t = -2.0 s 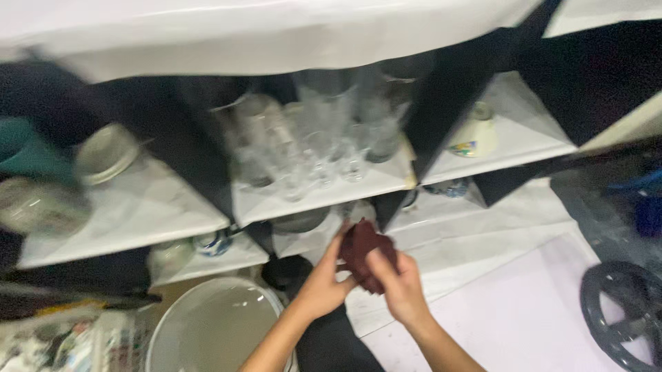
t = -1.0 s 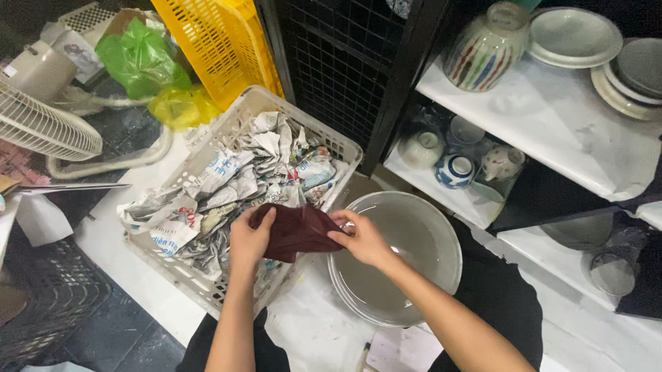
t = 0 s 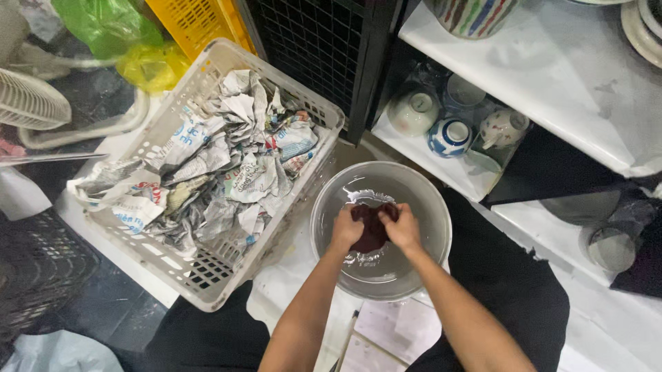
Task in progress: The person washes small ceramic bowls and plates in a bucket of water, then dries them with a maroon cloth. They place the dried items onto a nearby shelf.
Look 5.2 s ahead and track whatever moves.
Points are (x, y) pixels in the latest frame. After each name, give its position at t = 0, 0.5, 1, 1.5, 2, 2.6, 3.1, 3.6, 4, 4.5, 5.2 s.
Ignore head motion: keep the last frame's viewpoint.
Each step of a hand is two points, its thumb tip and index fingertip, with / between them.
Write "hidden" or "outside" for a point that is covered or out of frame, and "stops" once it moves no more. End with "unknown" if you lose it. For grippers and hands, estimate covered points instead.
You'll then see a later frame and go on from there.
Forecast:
maroon cloth: (371, 226) (365, 233) (372, 224) (378, 226) (366, 224) (370, 221) (380, 210) (384, 204) (359, 224) (356, 228) (350, 223)
left hand: (360, 219)/(357, 204) (354, 225)/(347, 221) (358, 231)/(345, 211) (374, 230)/(377, 207) (355, 238)/(351, 226) (356, 231)/(354, 215) (374, 224)/(376, 198) (388, 225)/(380, 197) (351, 236)/(336, 206) (365, 246)/(357, 216) (356, 231)/(341, 201)
right hand: (380, 214)/(393, 210) (373, 221)/(379, 216) (381, 214)/(384, 210) (377, 220)/(382, 215) (378, 233)/(379, 213) (376, 232)/(375, 213) (384, 245)/(386, 207) (372, 229)/(376, 202) (381, 233)/(371, 213) (367, 234)/(358, 211) (363, 218)/(352, 208)

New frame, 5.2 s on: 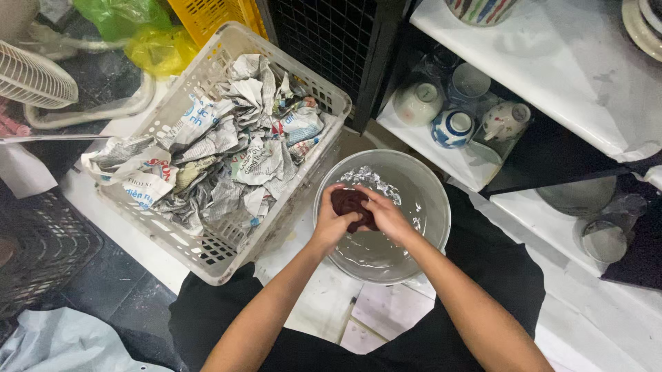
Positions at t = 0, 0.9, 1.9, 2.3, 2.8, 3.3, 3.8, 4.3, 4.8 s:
maroon cloth: (353, 208) (377, 229) (380, 214) (381, 232) (367, 229) (364, 225) (376, 234) (368, 248) (369, 222)
left hand: (359, 215)/(344, 186) (362, 240)/(378, 211) (358, 226)/(372, 194) (372, 233)/(384, 210) (360, 238)/(357, 234) (366, 235)/(372, 219) (368, 234)/(384, 212) (362, 246)/(367, 230) (365, 226)/(362, 220)
right hand: (366, 202)/(355, 193) (373, 247)/(371, 240) (375, 228)/(377, 225) (378, 248)/(374, 249) (373, 236)/(377, 232) (373, 232)/(373, 218) (375, 244)/(380, 238) (361, 268)/(369, 262) (370, 227)/(376, 214)

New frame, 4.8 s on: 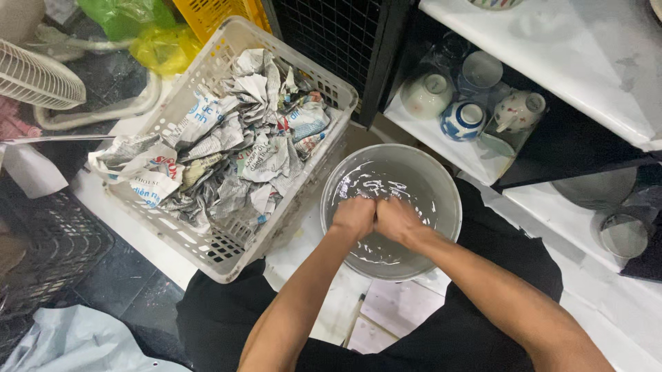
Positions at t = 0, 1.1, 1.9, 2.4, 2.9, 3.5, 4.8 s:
maroon cloth: (374, 217) (381, 205) (391, 191) (384, 199) (380, 190) (361, 191) (265, 215)
left hand: (371, 221)/(367, 215) (378, 225)/(380, 213) (370, 206)/(363, 182) (353, 206)/(359, 200) (363, 201)/(361, 189) (301, 192)/(300, 179) (311, 225)/(312, 224)
right hand: (376, 222)/(381, 209) (383, 203)/(376, 185) (390, 198)/(392, 176) (375, 212)/(386, 190) (388, 195)/(386, 176) (422, 168)/(419, 154) (362, 233)/(360, 223)

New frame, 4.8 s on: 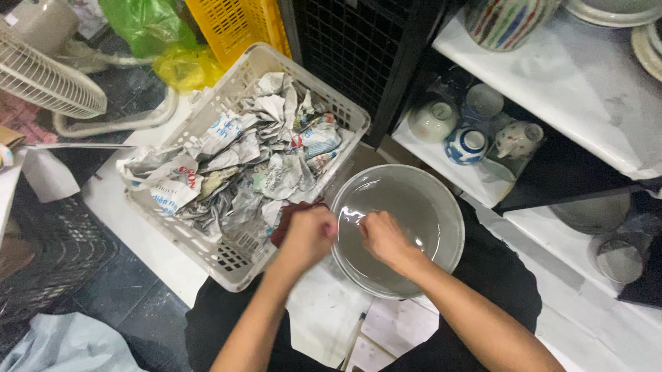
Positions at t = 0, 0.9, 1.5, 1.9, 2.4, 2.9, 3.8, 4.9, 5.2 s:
small white plate with blue motif: (615, 8) (615, 8) (615, 8) outside outside outside (460, 169) (386, 221) (383, 223)
left hand: (329, 233)/(330, 232) (400, 215)/(401, 203) (618, 142)/(622, 125) (631, 12)/(634, 44) outside/(595, 26) (601, 7)/(594, 22) (434, 191)/(432, 209) (382, 217)/(376, 214) (370, 218)/(365, 224)
right hand: (374, 244)/(372, 234) (406, 234)/(408, 206) (429, 205)/(428, 191) (436, 207)/(436, 191) (426, 205)/(422, 192) (465, 179)/(466, 170) (546, 205)/(494, 151) (391, 214)/(392, 206) (385, 218)/(385, 222)

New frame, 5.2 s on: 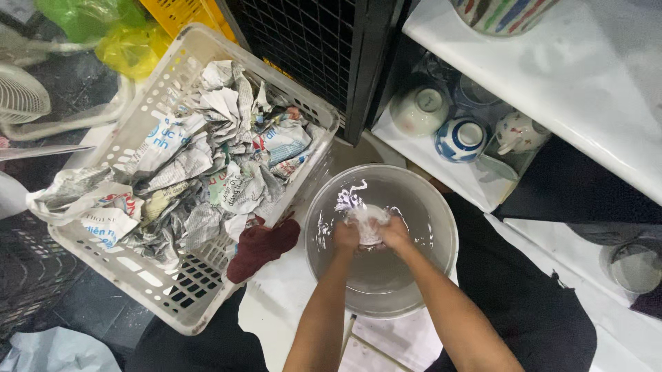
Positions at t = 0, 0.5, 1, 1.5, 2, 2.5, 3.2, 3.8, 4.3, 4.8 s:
small white plate with blue motif: (369, 224) (369, 222) (357, 218) (370, 220) (355, 250) (357, 238) (344, 230) (337, 239) (336, 242) (339, 246)
left hand: (355, 219)/(351, 224) (364, 226)/(357, 220) (350, 209)/(337, 210) (361, 218)/(358, 209) (349, 246)/(350, 226) (342, 229)/(345, 223) (339, 234)/(337, 217) (321, 214)/(328, 224) (342, 238)/(329, 223) (319, 220)/(327, 227)
right hand: (370, 221)/(371, 224) (377, 220)/(381, 227) (361, 229)/(361, 223) (378, 215)/(379, 206) (375, 261)/(365, 237) (368, 237)/(365, 222) (346, 228)/(357, 202) (352, 207)/(348, 210) (360, 201)/(350, 211) (340, 225)/(348, 223)

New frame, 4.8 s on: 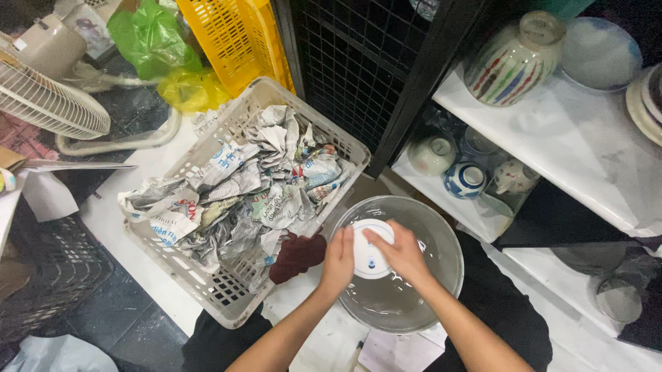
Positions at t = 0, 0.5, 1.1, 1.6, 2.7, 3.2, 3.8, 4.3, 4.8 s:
small white plate with blue motif: (371, 248) (360, 250) (365, 252) (379, 262) (369, 259) (370, 252) (362, 264) (371, 250) (395, 248)
left hand: (350, 230)/(354, 238) (344, 226)/(349, 237) (343, 230)/(356, 236) (365, 265)/(365, 247) (371, 249)/(365, 232) (372, 261)/(368, 235) (335, 239)/(357, 247) (355, 236)/(369, 235) (386, 269)/(384, 244)
right hand: (369, 235)/(373, 235) (363, 259)/(362, 236) (371, 241)/(366, 235) (391, 256)/(386, 244) (372, 265)/(373, 234) (372, 238)/(378, 225) (367, 261)/(360, 250) (377, 254)/(380, 241) (403, 235)/(399, 232)

